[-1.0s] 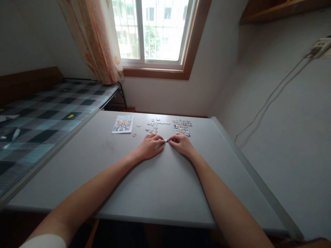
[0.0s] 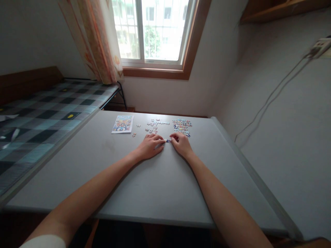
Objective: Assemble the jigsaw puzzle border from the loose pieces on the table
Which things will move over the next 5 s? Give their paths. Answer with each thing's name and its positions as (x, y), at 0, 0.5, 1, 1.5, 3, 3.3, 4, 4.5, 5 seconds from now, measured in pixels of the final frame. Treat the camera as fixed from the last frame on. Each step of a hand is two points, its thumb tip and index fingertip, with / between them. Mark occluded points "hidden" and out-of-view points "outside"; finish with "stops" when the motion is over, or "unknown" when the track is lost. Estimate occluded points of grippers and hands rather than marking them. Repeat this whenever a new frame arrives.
left hand: (163, 146)/(167, 143) (156, 139)/(157, 135) stops

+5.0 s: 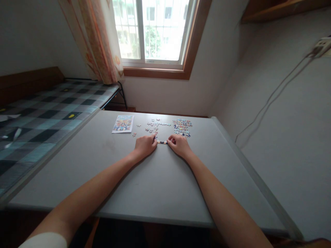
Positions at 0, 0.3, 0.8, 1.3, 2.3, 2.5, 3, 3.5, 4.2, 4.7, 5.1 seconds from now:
right hand: (168, 141)/(169, 142) (168, 141)/(169, 142) (168, 141)/(169, 143) (168, 141)/(169, 142) (168, 141)/(169, 142) (168, 141)/(169, 142) (169, 139)/(169, 141) (178, 137)/(175, 140) (176, 140)/(172, 144) stops

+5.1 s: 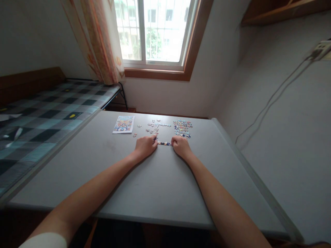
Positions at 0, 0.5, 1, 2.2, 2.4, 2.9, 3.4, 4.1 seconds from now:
right hand: (175, 142)/(171, 146) (175, 142)/(171, 146) (175, 142)/(171, 146) (175, 142)/(171, 145) (174, 140)/(170, 143) (162, 122)/(162, 121) (159, 121)/(159, 120) (164, 119)/(163, 118)

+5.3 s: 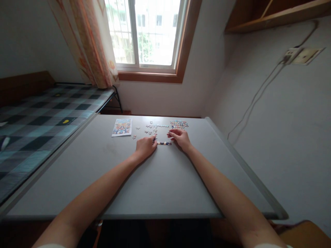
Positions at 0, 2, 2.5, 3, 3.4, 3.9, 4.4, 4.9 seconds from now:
right hand: (169, 133)/(169, 131) (176, 137)/(173, 135) (175, 137)/(172, 136) (175, 136)/(172, 134) (172, 135)/(172, 133) (167, 138)/(165, 135) (166, 138)/(165, 138) (166, 139)/(165, 140)

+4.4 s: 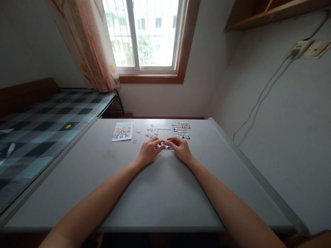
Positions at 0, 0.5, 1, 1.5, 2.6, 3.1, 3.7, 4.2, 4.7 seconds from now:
small purple patterned jigsaw piece: (165, 142) (166, 143) (165, 143) (166, 143) (174, 138) (172, 141) (171, 145) stops
left hand: (164, 146)/(165, 143) (163, 145)/(164, 142) (163, 147)/(164, 143) (163, 145)/(164, 143) (162, 145)/(161, 144) (166, 150)/(164, 152) (167, 154)/(170, 151) stops
right hand: (167, 142)/(167, 141) (167, 143)/(167, 143) (166, 143)/(167, 145) (167, 143)/(167, 144) (175, 137)/(173, 135) (173, 140)/(172, 142) (171, 143)/(171, 144) stops

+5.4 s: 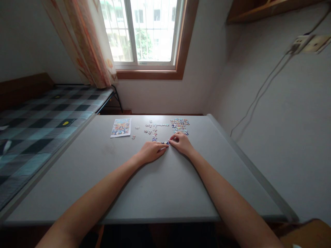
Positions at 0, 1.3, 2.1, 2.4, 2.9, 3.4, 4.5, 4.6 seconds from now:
left hand: (165, 150)/(169, 147) (165, 149)/(169, 147) (166, 149)/(169, 147) (165, 149)/(169, 147) (160, 140)/(158, 142) (158, 136)/(153, 128) (157, 135)/(153, 131) (157, 135)/(153, 131)

